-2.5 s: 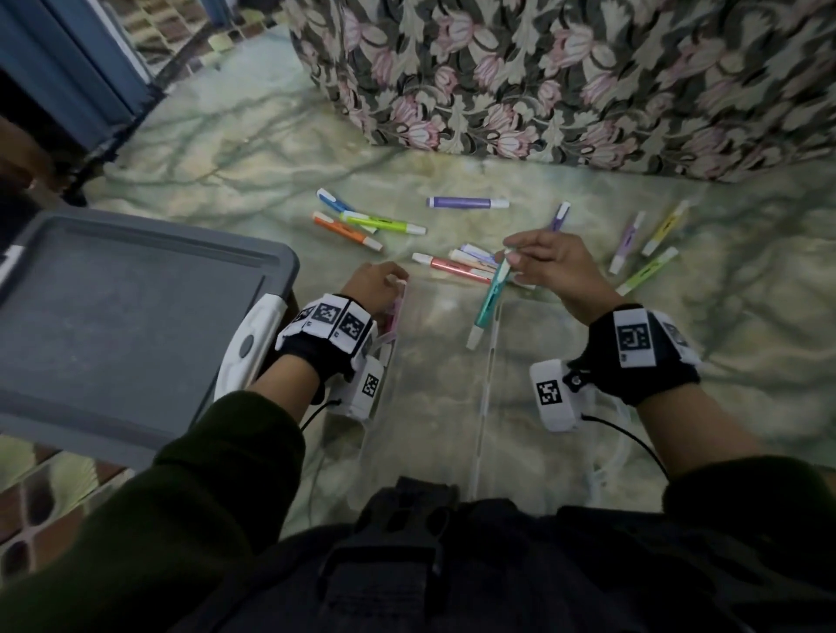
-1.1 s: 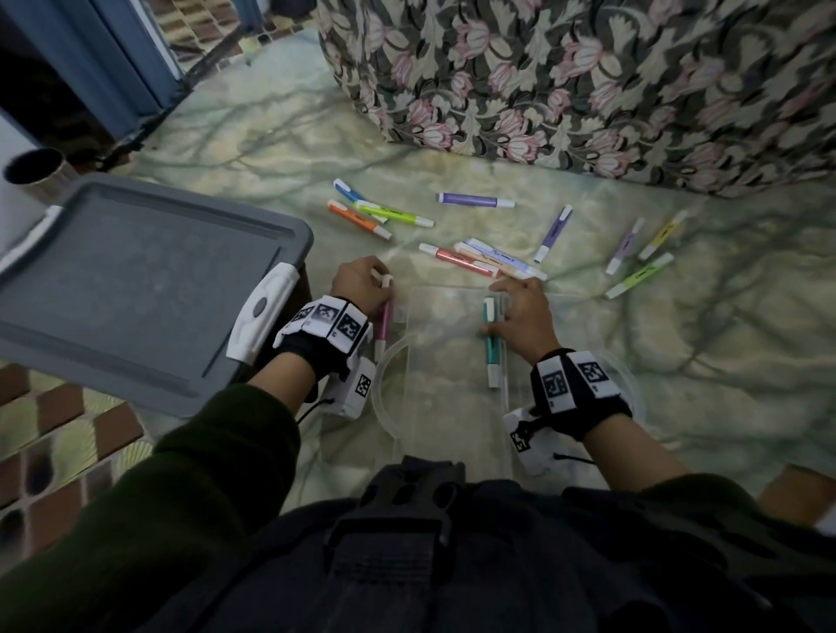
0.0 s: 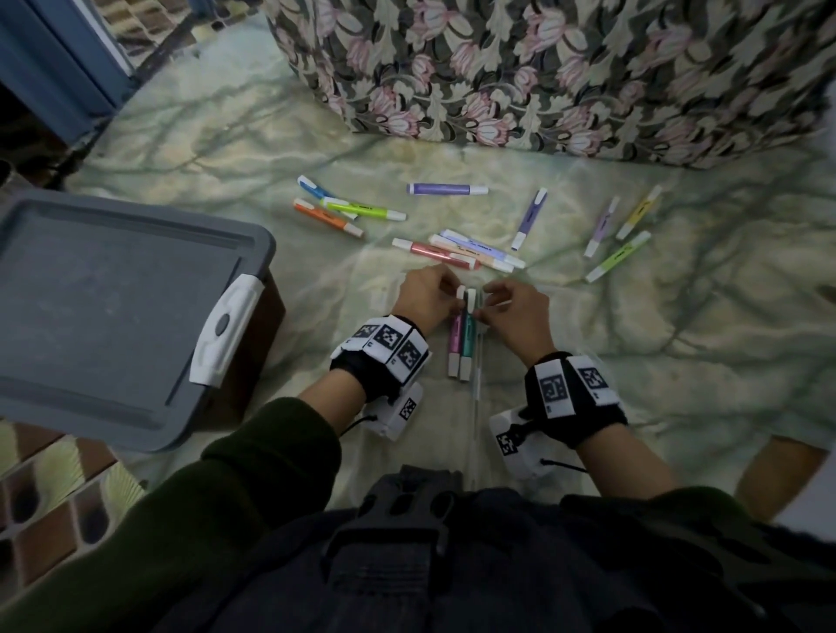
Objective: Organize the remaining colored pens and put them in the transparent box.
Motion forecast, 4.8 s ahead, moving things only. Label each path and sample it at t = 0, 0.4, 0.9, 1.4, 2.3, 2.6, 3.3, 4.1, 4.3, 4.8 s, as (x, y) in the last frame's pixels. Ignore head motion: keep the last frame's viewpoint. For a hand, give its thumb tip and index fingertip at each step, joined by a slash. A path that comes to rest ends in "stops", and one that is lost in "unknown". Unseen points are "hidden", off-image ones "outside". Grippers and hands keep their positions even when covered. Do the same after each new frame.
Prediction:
coral red pen: (435, 253) (426, 249) (437, 242) (441, 281) (444, 339) (445, 340) (444, 338) (448, 309) stops
orange pen: (328, 218) (306, 205) (347, 231) (342, 229) (412, 337) (427, 333) (434, 335) (437, 318) stops
blue pen: (323, 194) (323, 194) (323, 194) (323, 194) (323, 194) (323, 194) (323, 194) (323, 194) (307, 178) (364, 184)
bright lime green pen: (364, 210) (364, 210) (364, 210) (364, 210) (364, 210) (364, 210) (364, 210) (364, 210) (380, 187) (419, 179)
left hand: (457, 301)/(454, 285) (350, 220)/(344, 206) (329, 207)/(314, 203) (359, 243)/(337, 217) (414, 306)/(414, 284) (429, 303)/(425, 284) (436, 308)/(431, 283) (355, 195)/(353, 187) (343, 194)/(313, 175) (368, 207)/(358, 174)
right hand: (476, 310)/(484, 291) (454, 262)/(444, 251) (461, 250)/(460, 239) (457, 233)/(456, 223) (435, 320)/(440, 288) (439, 319)/(444, 290) (451, 315)/(449, 291) (425, 228)/(414, 213) (410, 228)/(398, 206) (437, 227)/(438, 217)

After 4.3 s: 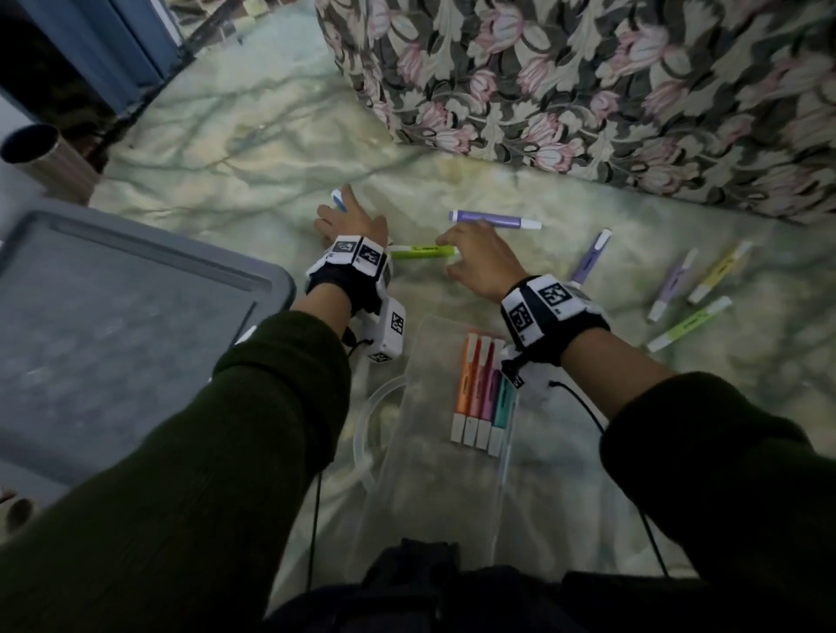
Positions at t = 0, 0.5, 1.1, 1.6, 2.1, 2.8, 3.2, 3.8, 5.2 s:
blue pen: (340, 201) (403, 215) (433, 377) (436, 391) (443, 390) (447, 383) stops
bright lime green pen: (423, 252) (470, 242) (449, 435) (448, 410) (459, 398) stops
purple pen: (495, 221) (495, 221) (495, 221) (495, 221) (495, 221) (498, 221) (495, 229) (453, 293) (436, 359)
dark violet pen: (590, 258) (590, 258) (590, 258) (590, 258) (590, 258) (590, 258) (582, 252) (535, 298) (485, 516)
left hand: (378, 218)/(347, 192) (404, 237)/(397, 198) (440, 375)/(441, 335) (443, 377)/(438, 352) (455, 386)/(450, 336) (462, 259)/(469, 226) (459, 238)/(467, 223) (454, 242)/(455, 235) (449, 431)/(453, 354)
right hand: (449, 265)/(437, 238) (479, 271)/(482, 258) (439, 411)/(448, 385) (451, 392)/(451, 377) (486, 401)/(473, 385) (576, 312)/(573, 286) (573, 277)/(572, 275) (521, 334)/(539, 255) (465, 516)/(500, 447)

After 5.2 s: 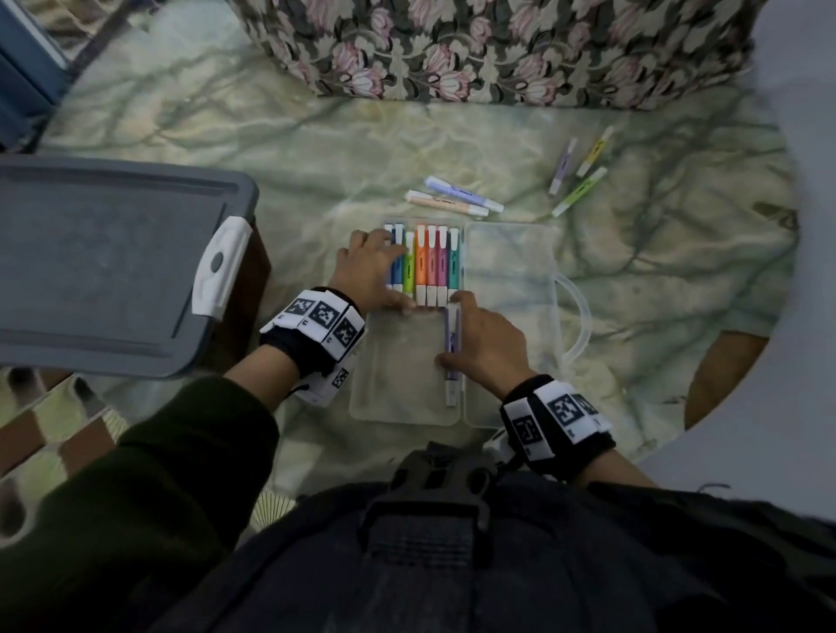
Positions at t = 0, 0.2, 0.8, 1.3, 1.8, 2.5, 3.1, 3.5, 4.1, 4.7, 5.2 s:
periwinkle blue pen: (464, 194) (464, 194) (464, 194) (464, 194) (464, 194) (463, 196) (466, 175) (432, 342) (442, 356) stops
lilac pen: (563, 166) (563, 166) (563, 166) (563, 166) (563, 166) (556, 178) (515, 183) (478, 266) (469, 301) (431, 354) (433, 354)
left hand: (412, 302)/(403, 245) (410, 321)/(408, 257) (418, 306)/(412, 252) (426, 303)/(430, 257) (445, 226)/(453, 208) (438, 193)/(435, 184) (444, 145)/(448, 132) (426, 305)/(429, 293) (433, 319)/(429, 305) (371, 311)/(371, 275) (377, 318)/(372, 279)
right hand: (437, 356)/(454, 300) (436, 357)/(456, 304) (441, 333)/(458, 291) (443, 326)/(460, 287) (516, 260)/(515, 240) (550, 173)/(568, 134) (505, 198)/(510, 129) (460, 272)/(476, 216) (463, 290)/(476, 254) (413, 333)/(422, 296) (419, 330)/(426, 297)

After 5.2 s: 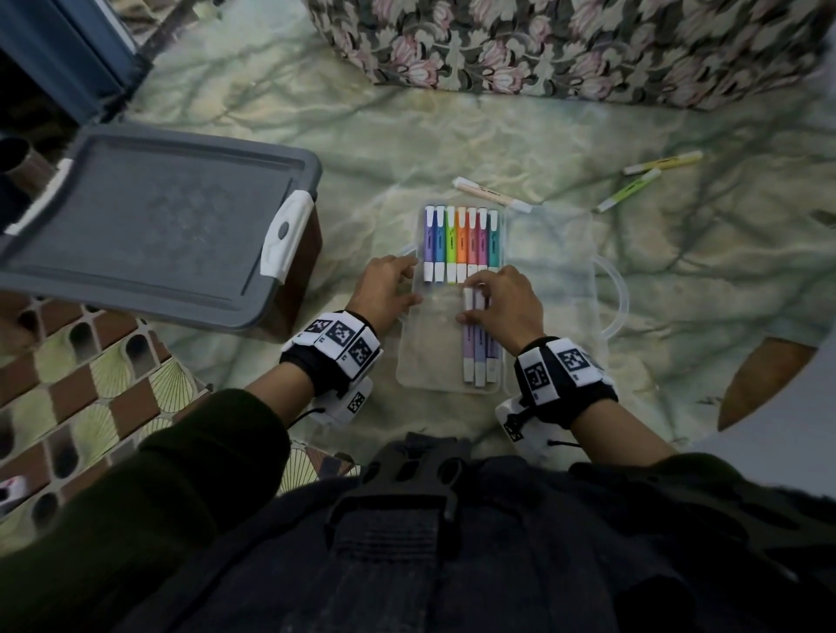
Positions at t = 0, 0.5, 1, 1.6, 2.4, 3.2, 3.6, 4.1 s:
pale peach pen: (492, 196) (492, 196) (505, 191) (574, 138) (566, 212) (459, 341) stops
yellow pen: (662, 163) (662, 163) (662, 163) (653, 163) (569, 216) (486, 332) (470, 316) (426, 329)
pale green pen: (630, 189) (630, 189) (637, 189) (691, 164) (622, 158) (520, 268) (508, 257) (478, 290)
left hand: (418, 299)/(416, 262) (451, 221)/(458, 203) (473, 189)/(470, 180) (529, 145)/(537, 123) (533, 190)/(536, 173) (458, 298)/(450, 293) (465, 280)/(461, 272) (435, 308)/(430, 266)
right hand: (457, 313)/(466, 283) (570, 226)/(562, 216) (614, 195)/(622, 195) (673, 183)/(695, 176) (579, 180)/(585, 162) (490, 286)/(493, 272) (473, 274)/(480, 262) (465, 258)/(461, 262)

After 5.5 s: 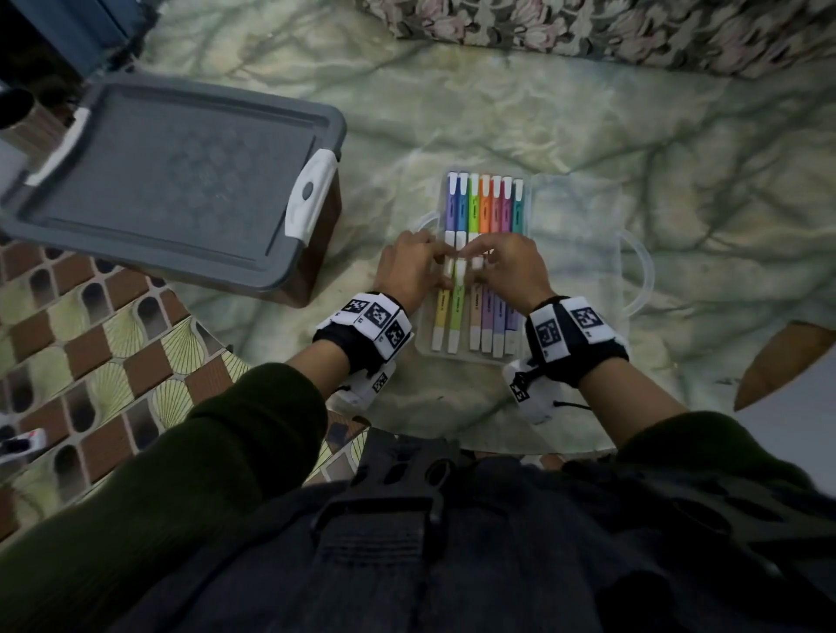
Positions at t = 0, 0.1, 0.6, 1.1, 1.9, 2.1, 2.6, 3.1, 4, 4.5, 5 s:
yellow pen: (440, 308) (442, 306) (451, 303) (447, 328) (461, 301) (461, 301) (461, 301) hidden hidden hidden hidden
pale green pen: (456, 305) (456, 305) (460, 305) (462, 306) (475, 301) (475, 301) (475, 301) hidden hidden hidden hidden
transparent plastic box with handle: (524, 266) (524, 266) (524, 266) (524, 266) (525, 261) (519, 243) (487, 252) (490, 250) (493, 252) (508, 233) (349, 114)
left hand: (452, 281)/(453, 248) (450, 284)/(453, 249) (462, 289)/(458, 251) (469, 325)/(477, 272) (429, 264)/(435, 236) (443, 272)/(442, 245) (404, 196)/(406, 172) (392, 277)/(416, 229) (406, 251)/(407, 238) (426, 217)/(394, 206) (201, 86)/(164, 79)
right hand: (469, 272)/(461, 252) (489, 268)/(485, 245) (502, 295)/(514, 276) (508, 285)/(526, 273) (636, 294)/(647, 273) (644, 235)/(652, 186) (551, 267)/(511, 222) (527, 339)/(538, 265) (554, 290)/(563, 255) (583, 251)/(609, 223) (434, 101)/(481, 37)

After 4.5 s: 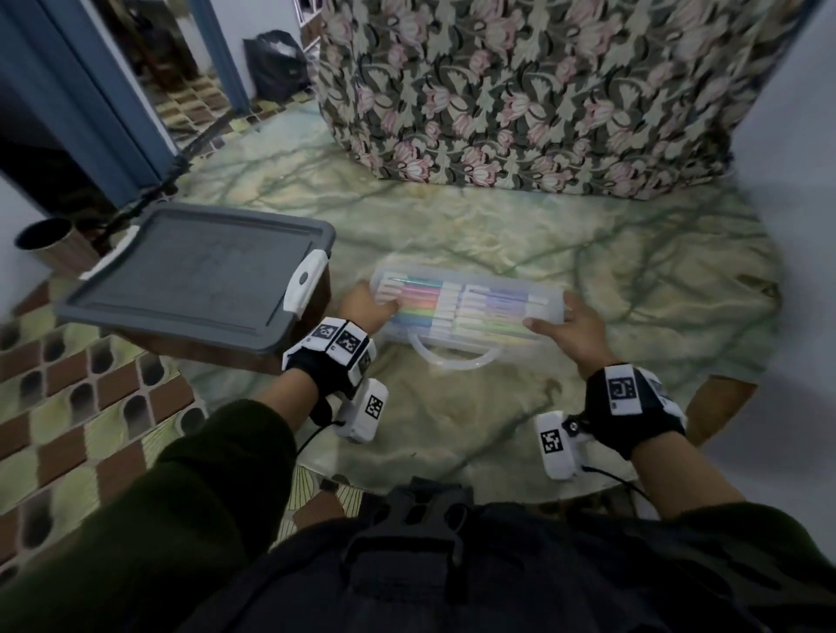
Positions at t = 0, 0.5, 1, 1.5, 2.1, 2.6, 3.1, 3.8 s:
transparent plastic box with handle: (466, 311) (335, 224) (189, 253) (188, 259) (203, 261) (254, 260) (444, 207) (480, 196)
brown storage bin with gray lid: (209, 281) (209, 281) (209, 281) (209, 281) (192, 315) (241, 314) (438, 255) (471, 240)
left hand: (398, 299)/(374, 292) (235, 208)/(208, 204) (91, 231)/(79, 223) (96, 236)/(93, 239) (108, 229)/(113, 240) (169, 226)/(164, 242) (372, 172)/(354, 192) (404, 158)/(379, 180)
right hand: (524, 321)/(544, 300) (394, 214)/(426, 178) (226, 246)/(278, 221) (237, 260)/(263, 236) (255, 255)/(291, 234) (325, 253)/(345, 226) (517, 194)/(534, 177) (566, 191)/(596, 184)

